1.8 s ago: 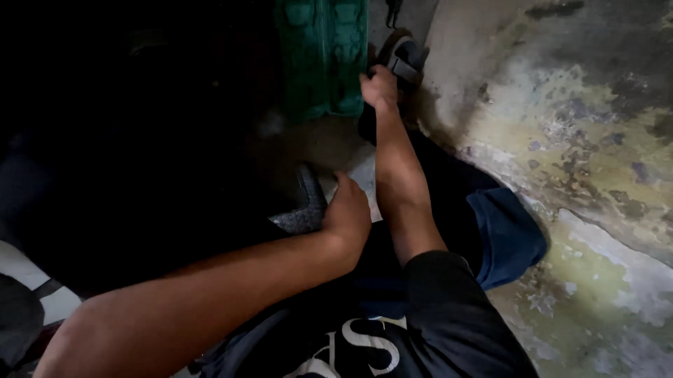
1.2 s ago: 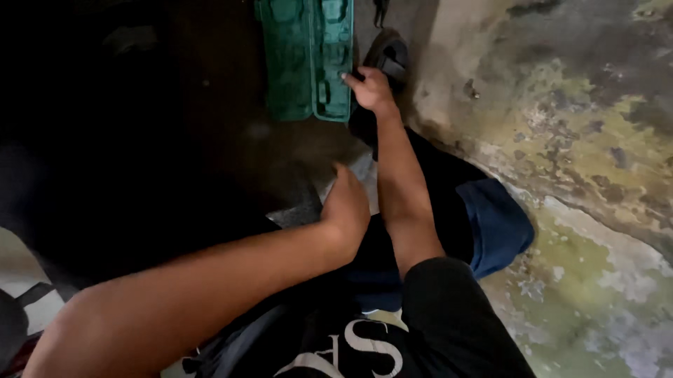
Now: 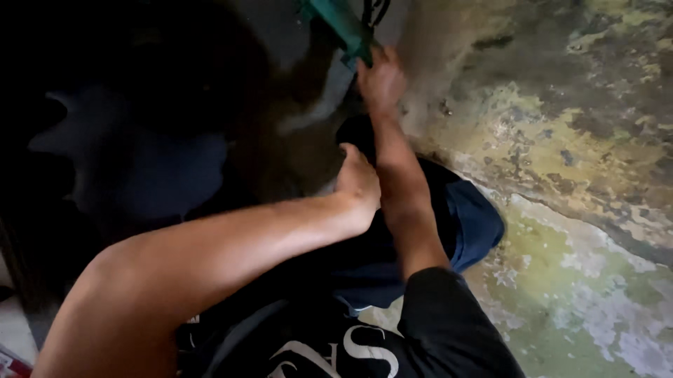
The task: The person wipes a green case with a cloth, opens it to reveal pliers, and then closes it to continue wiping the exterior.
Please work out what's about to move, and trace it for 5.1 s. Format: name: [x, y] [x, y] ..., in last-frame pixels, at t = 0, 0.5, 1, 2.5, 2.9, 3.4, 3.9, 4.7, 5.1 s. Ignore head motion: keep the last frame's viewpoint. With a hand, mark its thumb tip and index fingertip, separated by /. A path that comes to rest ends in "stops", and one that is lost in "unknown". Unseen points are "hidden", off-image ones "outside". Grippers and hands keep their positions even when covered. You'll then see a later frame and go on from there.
green plastic tool case: [339, 23] [352, 29] [399, 43] [382, 50] [411, 80] [389, 70] [429, 80] [381, 160] [389, 179]
blue cloth: [473, 223] [473, 223] [473, 223] [473, 223] [419, 220] [480, 198] [324, 114] [410, 69] [425, 73]
left hand: [356, 201]/[359, 179] [364, 177]/[365, 157] [386, 41]/outside [382, 63]/[366, 44] [401, 91]/[383, 55] [362, 79]/[355, 38] [376, 131]/[374, 118] [353, 202]/[345, 182] [357, 214]/[355, 195]
right hand: [360, 58]/[371, 43] [397, 27]/[407, 25] [438, 54]/[447, 47] [463, 330]/[456, 308] [469, 310]/[450, 291] [556, 314]/[554, 269] [363, 206]/[369, 178] [431, 135]/[443, 117] [480, 144]/[486, 124]

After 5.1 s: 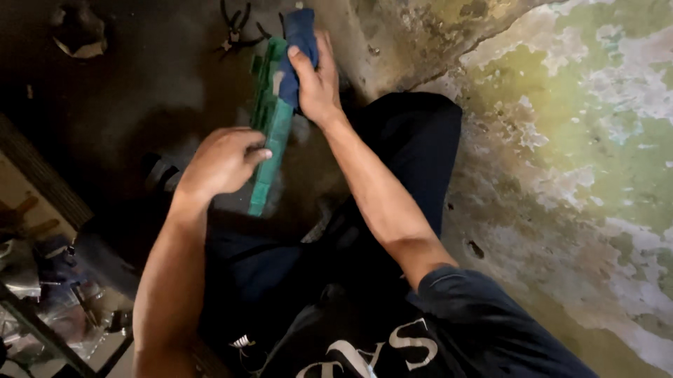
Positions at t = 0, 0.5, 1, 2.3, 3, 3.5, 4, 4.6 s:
green plastic tool case: [271, 121] [259, 129] [217, 93] [248, 112] [260, 25] [237, 27] [219, 36] [156, 55]
blue cloth: [298, 50] [295, 90] [318, 83] [298, 89] [287, 98] [280, 124] [274, 128] [263, 71]
left hand: [271, 156]/[263, 147] [259, 147]/[248, 123] [277, 130]/[245, 109] [267, 128]/[239, 96] [293, 136]/[293, 126] [260, 109]/[250, 78] [214, 139]/[216, 85] [188, 101]/[167, 76]
right hand: [295, 49]/[296, 35] [300, 45]/[303, 62] [334, 34]/[320, 56] [303, 64]/[301, 47] [333, 31]/[294, 28] [316, 60]/[293, 53] [309, 59]/[282, 56] [266, 87]/[264, 61]

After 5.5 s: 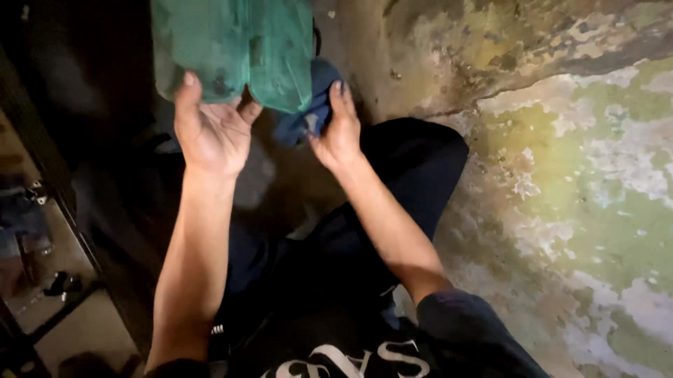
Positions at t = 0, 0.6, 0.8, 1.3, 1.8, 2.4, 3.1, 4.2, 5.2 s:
green plastic tool case: [233, 47] [282, 57] [288, 62] [254, 96] [253, 88] [243, 96] [246, 94] [261, 85] [257, 98]
blue cloth: [313, 105] [311, 117] [310, 119] [368, 80] [287, 97] [282, 113] [315, 105] [284, 124] [290, 118]
left hand: [186, 78]/[212, 47] [256, 100]/[256, 79] [258, 101]/[256, 84] [262, 105]/[258, 98] [278, 130]/[278, 119] [238, 92]/[275, 103] [234, 88]/[240, 93] [255, 104]/[257, 102] [249, 102]/[253, 111]
right hand: [338, 86]/[331, 76] [313, 91]/[303, 84] [310, 97]/[299, 93] [390, 87]/[384, 71] [287, 122]/[286, 88] [286, 133]/[286, 107] [329, 104]/[325, 97] [280, 123]/[283, 113] [287, 97]/[287, 96]

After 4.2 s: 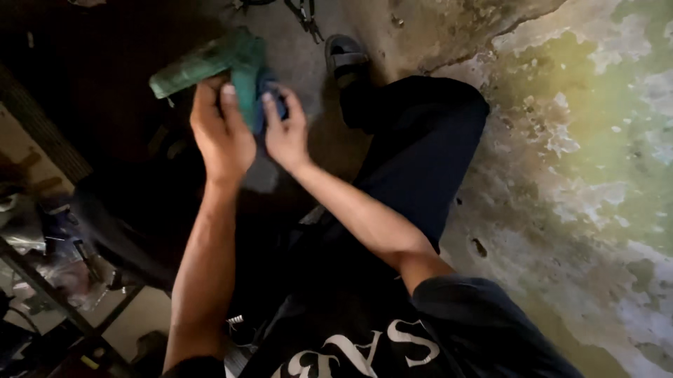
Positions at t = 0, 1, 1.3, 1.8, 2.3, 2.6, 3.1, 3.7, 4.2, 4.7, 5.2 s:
green plastic tool case: [229, 63] [231, 77] [213, 81] [162, 71] [179, 82] [187, 88] [200, 71] [222, 52] [223, 44] [247, 38] [233, 34]
blue cloth: [269, 101] [276, 93] [284, 75] [279, 68] [231, 57] [232, 49] [223, 113] [265, 87] [271, 87] [312, 15] [291, 95]
left hand: [226, 86]/[230, 83] [222, 84]/[230, 93] [169, 77]/[185, 84] [126, 75]/[145, 77] [202, 83]/[212, 82] [201, 77]/[222, 85] [156, 71]/[201, 70] [204, 76]/[206, 63] [221, 87]/[222, 71] [221, 97]/[224, 77] [210, 88]/[212, 66]
right hand: [265, 101]/[266, 89] [267, 70]/[270, 68] [306, 44]/[308, 41] [307, 62]/[281, 54] [232, 76]/[224, 66] [231, 70]/[229, 53] [249, 119]/[236, 89] [273, 79]/[264, 62] [281, 80]/[268, 68] [317, 9]/outside [310, 84]/[315, 65]

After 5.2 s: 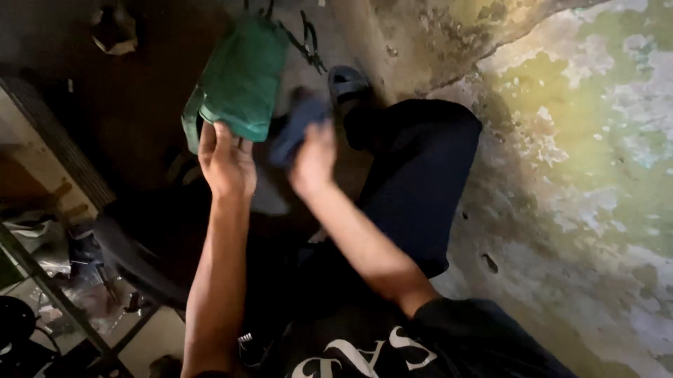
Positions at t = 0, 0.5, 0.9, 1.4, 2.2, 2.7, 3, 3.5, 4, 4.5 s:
green plastic tool case: [242, 78] [274, 83] [238, 102] [236, 135] [248, 81] [241, 84] [235, 88] [230, 93] [223, 81] [224, 83]
blue cloth: [297, 126] [337, 39] [317, 104] [301, 117] [298, 114] [249, 127] [306, 86] [289, 76] [297, 35] [306, 41]
left hand: [222, 126]/[224, 107] [222, 132]/[230, 110] [211, 129]/[216, 116] [213, 140]/[219, 129] [233, 159]/[233, 148] [214, 131]/[226, 136] [200, 143]/[217, 147] [210, 137]/[220, 156] [206, 140]/[218, 157] [174, 148]/[195, 169]
right hand: [314, 115]/[318, 98] [344, 35]/[343, 28] [332, 103]/[335, 70] [305, 112]/[307, 92] [306, 109]/[305, 88] [253, 131]/[257, 117] [309, 90]/[322, 77] [295, 74]/[309, 58] [301, 35]/[317, 34] [315, 19]/[312, 23]

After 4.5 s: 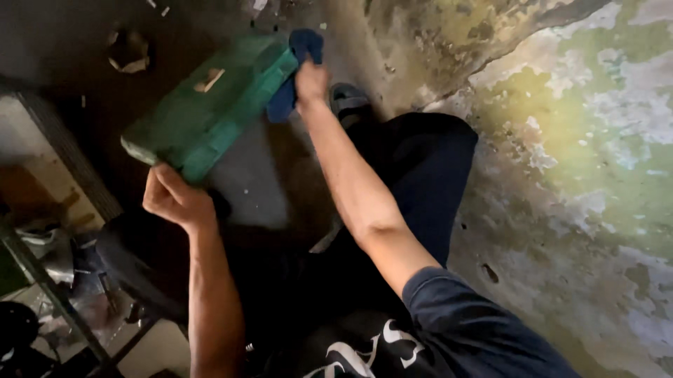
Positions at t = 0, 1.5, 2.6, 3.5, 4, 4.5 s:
green plastic tool case: [212, 105] [206, 120] [204, 126] [204, 134] [230, 141] [240, 140]
blue cloth: [297, 69] [253, 81] [254, 157] [274, 148] [277, 128] [260, 157]
left hand: [159, 164]/[179, 185] [161, 149]/[188, 134] [200, 129]/[207, 122] [179, 128]/[187, 122] [222, 139]/[228, 131] [220, 138]/[258, 139]
right hand: [305, 50]/[302, 53] [255, 87]/[253, 63] [260, 163]/[244, 144] [281, 141]/[275, 128] [279, 134]/[283, 118] [263, 155]/[264, 137]

